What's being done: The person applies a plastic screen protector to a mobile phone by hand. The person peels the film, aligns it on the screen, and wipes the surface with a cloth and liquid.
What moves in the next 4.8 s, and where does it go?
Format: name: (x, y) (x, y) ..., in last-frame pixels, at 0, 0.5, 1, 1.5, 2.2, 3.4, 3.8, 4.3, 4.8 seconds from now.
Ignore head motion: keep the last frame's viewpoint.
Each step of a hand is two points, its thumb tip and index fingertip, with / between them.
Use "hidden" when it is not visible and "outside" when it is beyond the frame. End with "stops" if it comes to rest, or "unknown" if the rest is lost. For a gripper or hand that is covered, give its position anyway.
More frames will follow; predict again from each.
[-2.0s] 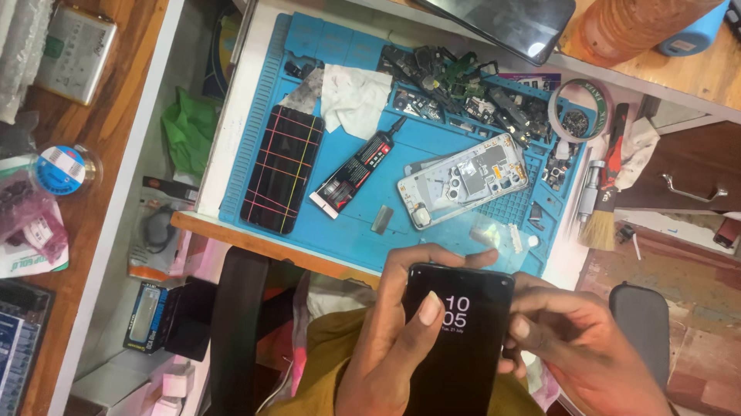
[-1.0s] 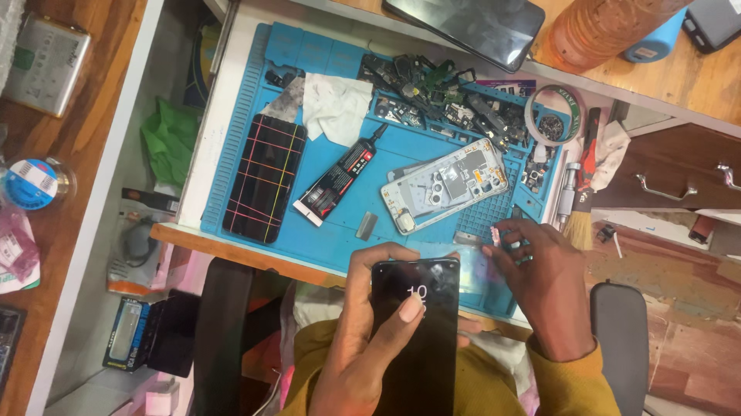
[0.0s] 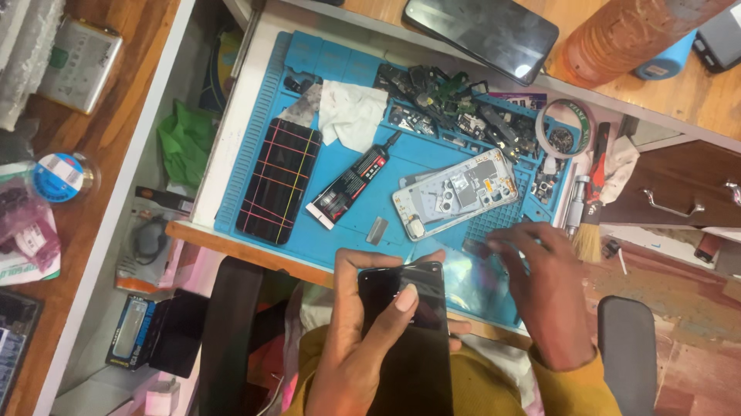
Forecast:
black smartphone: (410, 349) (425, 352) (429, 356) (433, 354) (446, 352) (487, 379) (491, 393) (489, 379) (489, 377)
small dark pry blade: hidden (493, 256) (493, 282) (490, 284) (512, 304) (515, 365) (518, 389) (531, 368) (528, 354)
left hand: (407, 281)/(397, 259) (465, 322)/(427, 275) (475, 322)/(426, 274) (484, 329)/(427, 282) (496, 347)/(440, 285) (513, 363)/(486, 333) (526, 383)/(497, 351) (517, 363)/(491, 338) (519, 360)/(494, 335)
right hand: (500, 250)/(494, 234) (510, 268)/(507, 246) (504, 297)/(511, 277) (496, 303)/(508, 288) (526, 311)/(525, 293) (548, 382)/(546, 353) (556, 377)/(553, 360) (546, 379)/(553, 366) (564, 367)/(567, 352)

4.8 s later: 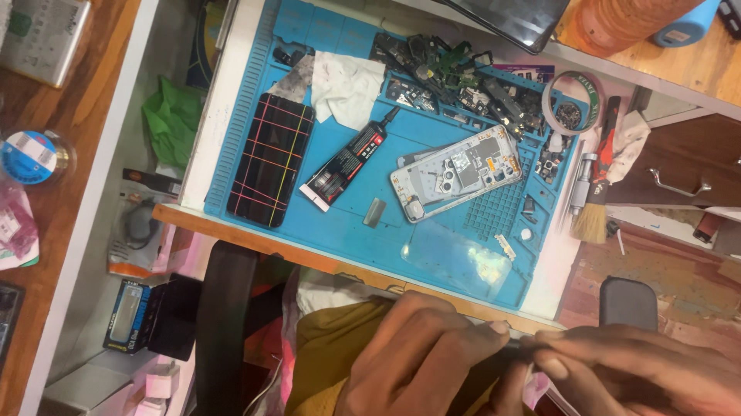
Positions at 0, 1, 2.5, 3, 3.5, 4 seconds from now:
black smartphone: (486, 377) hidden hidden (514, 386) (524, 386) (518, 367)
clear plastic film: (456, 259) (456, 259) (540, 298) (678, 380) (608, 399) (601, 391)
small dark pry blade: (524, 342) hidden hidden (577, 367) hidden hidden
left hand: (519, 359)/(493, 333) (507, 397)/(472, 403) (504, 386)/(476, 387) (544, 374)/(512, 350) (543, 388)/(520, 359) (533, 363)/(500, 353)
right hand: (561, 356)/(564, 341) (599, 402)/(575, 385) (554, 290)/(531, 259) (652, 324)/(636, 299) (614, 348)/(603, 307) (603, 372)/(582, 329)

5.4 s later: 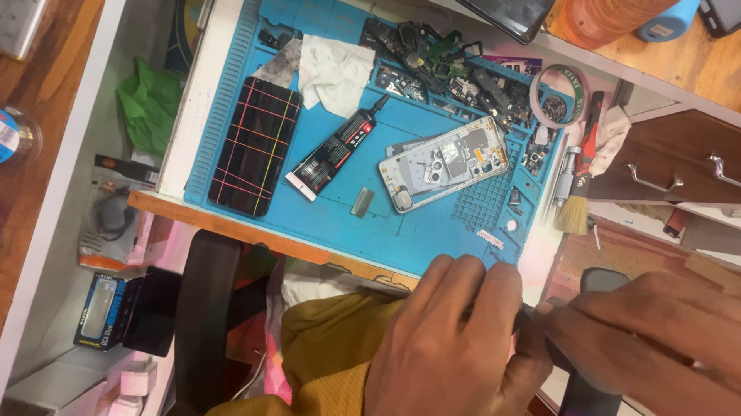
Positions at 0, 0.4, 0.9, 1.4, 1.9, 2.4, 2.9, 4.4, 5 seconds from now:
black smartphone: (516, 333) (522, 330) (520, 328) (515, 326) (505, 324) (506, 321) (501, 326) (483, 326) (444, 312)
left hand: (523, 332)/(502, 306) (524, 328)/(506, 296) (521, 329)/(506, 295) (520, 332)/(503, 297) (513, 326)/(492, 300) (521, 325)/(492, 300) (518, 324)/(488, 300) (504, 320)/(472, 295) (487, 295)/(443, 275)
right hand: (580, 391)/(556, 320) (582, 345)/(546, 299) (565, 326)/(543, 295) (554, 332)/(544, 287) (547, 320)/(527, 290) (544, 311)/(532, 290) (533, 315)/(517, 289) (534, 321)/(506, 292) (622, 220)/(603, 190)

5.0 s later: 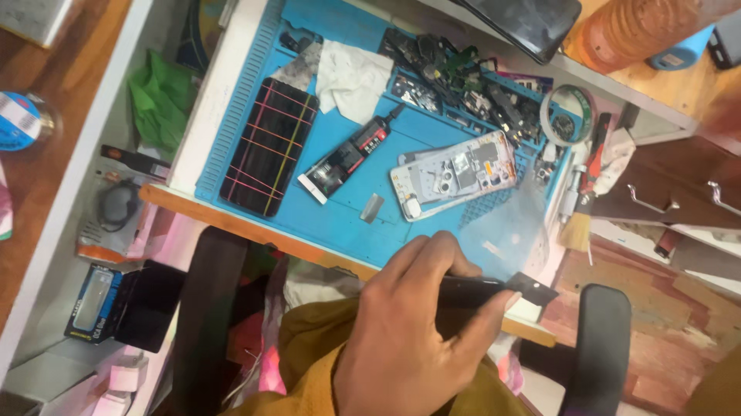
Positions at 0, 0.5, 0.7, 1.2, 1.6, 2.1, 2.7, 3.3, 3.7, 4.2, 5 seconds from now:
black smartphone: (461, 317) (433, 340) (431, 345) (437, 356) (431, 362) (420, 358) (432, 356) (433, 354) (430, 349) (427, 365) (413, 347)
clear plastic film: (509, 231) (477, 196) (491, 189) (525, 194) (585, 199) (571, 263) (558, 324) (565, 334) (567, 296) (535, 288) (541, 275)
small dark pry blade: (531, 289) (525, 285) (500, 256) hidden hidden hidden hidden hidden hidden hidden hidden
plastic bottle of orange liquid: (643, 28) (643, 28) (643, 28) (643, 28) (643, 28) (643, 28) (643, 28) (643, 28) (643, 28) (734, 20) (633, 253)
left hand: (504, 302)/(460, 280) (484, 277)/(433, 269) (483, 288)/(425, 275) (459, 267)/(444, 274) (462, 277)/(446, 278) (449, 273)/(436, 277) (470, 273)/(457, 270) (474, 273)/(466, 270) (471, 262)/(464, 255) (440, 249)/(458, 275) (410, 218)/(487, 251)
right hand: (628, 236)/(610, 207) (546, 297)/(546, 281) (501, 259)/(497, 245) (527, 270)/(499, 271) (482, 270)/(485, 270) (474, 282)/(466, 280) (476, 275)/(478, 287) (470, 296)/(469, 309) (473, 330)/(471, 296) (649, 69)/outside (595, 252)/(596, 196)

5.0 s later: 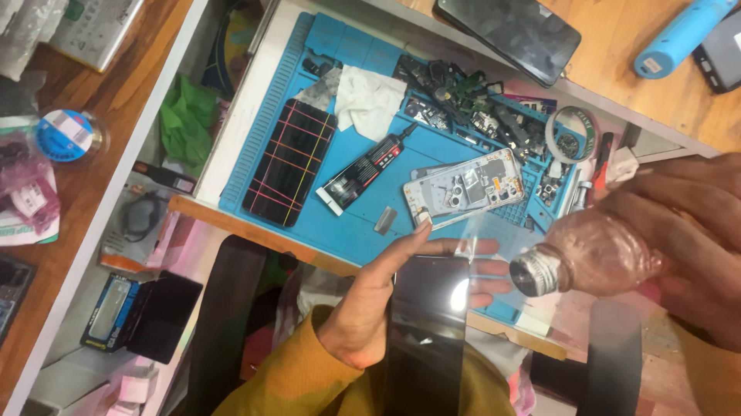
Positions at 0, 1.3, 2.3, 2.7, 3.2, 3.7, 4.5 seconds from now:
black smartphone: (426, 342) (430, 340) (435, 338) (443, 337) (447, 341) (451, 341) (457, 354)
clear plastic film: (544, 272) (556, 276) (557, 279) (556, 277) (548, 303) (541, 317) (548, 360)
plastic bottle of orange liquid: (625, 247) (627, 249) (686, 40) (676, 34) stops
left hand: (422, 221)/(494, 253) (423, 215)/(497, 251) (429, 220)/(500, 257) (442, 222)/(508, 259) (455, 248)/(511, 249) (457, 257)/(526, 254) (472, 279)/(551, 278)
right hand: (596, 258)/(593, 203) (605, 270)/(590, 210) (651, 50)/(732, 10) (581, 191)/(578, 167) (509, 271)/(496, 261) (511, 278)/(502, 265) (531, 328)/(522, 311)

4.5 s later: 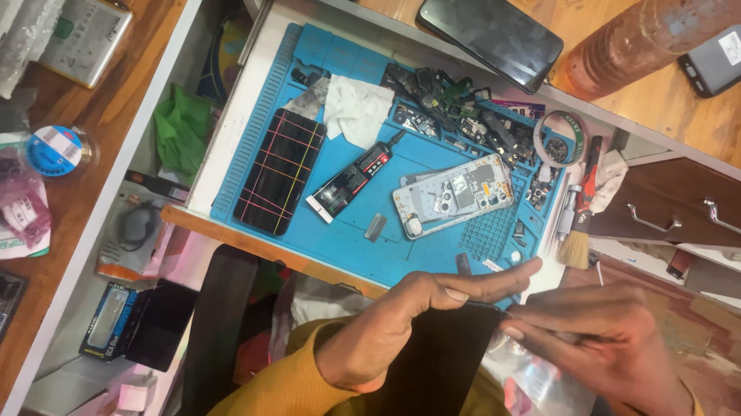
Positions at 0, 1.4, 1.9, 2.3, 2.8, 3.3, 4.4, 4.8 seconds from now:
black smartphone: (438, 364) (463, 378) (455, 375) (468, 375) (439, 363) (448, 360) (437, 360) (449, 367)
clear plastic film: (535, 367) (572, 362) (568, 353) (570, 359) (533, 357) (543, 368) (524, 375) (537, 380)
left hand: (452, 289)/(533, 287) (486, 298)/(557, 243) (467, 247)/(547, 246) (497, 280)/(556, 241) (451, 284)/(529, 255) (456, 279)/(537, 268) (440, 285)/(521, 289) (458, 295)/(542, 303)
right hand: (518, 335)/(509, 318) (535, 318)/(519, 298) (539, 321)/(517, 296) (540, 319)/(523, 299) (514, 306)/(513, 287) (519, 316)/(516, 306) (499, 354)/(496, 343) (509, 354)/(508, 343)

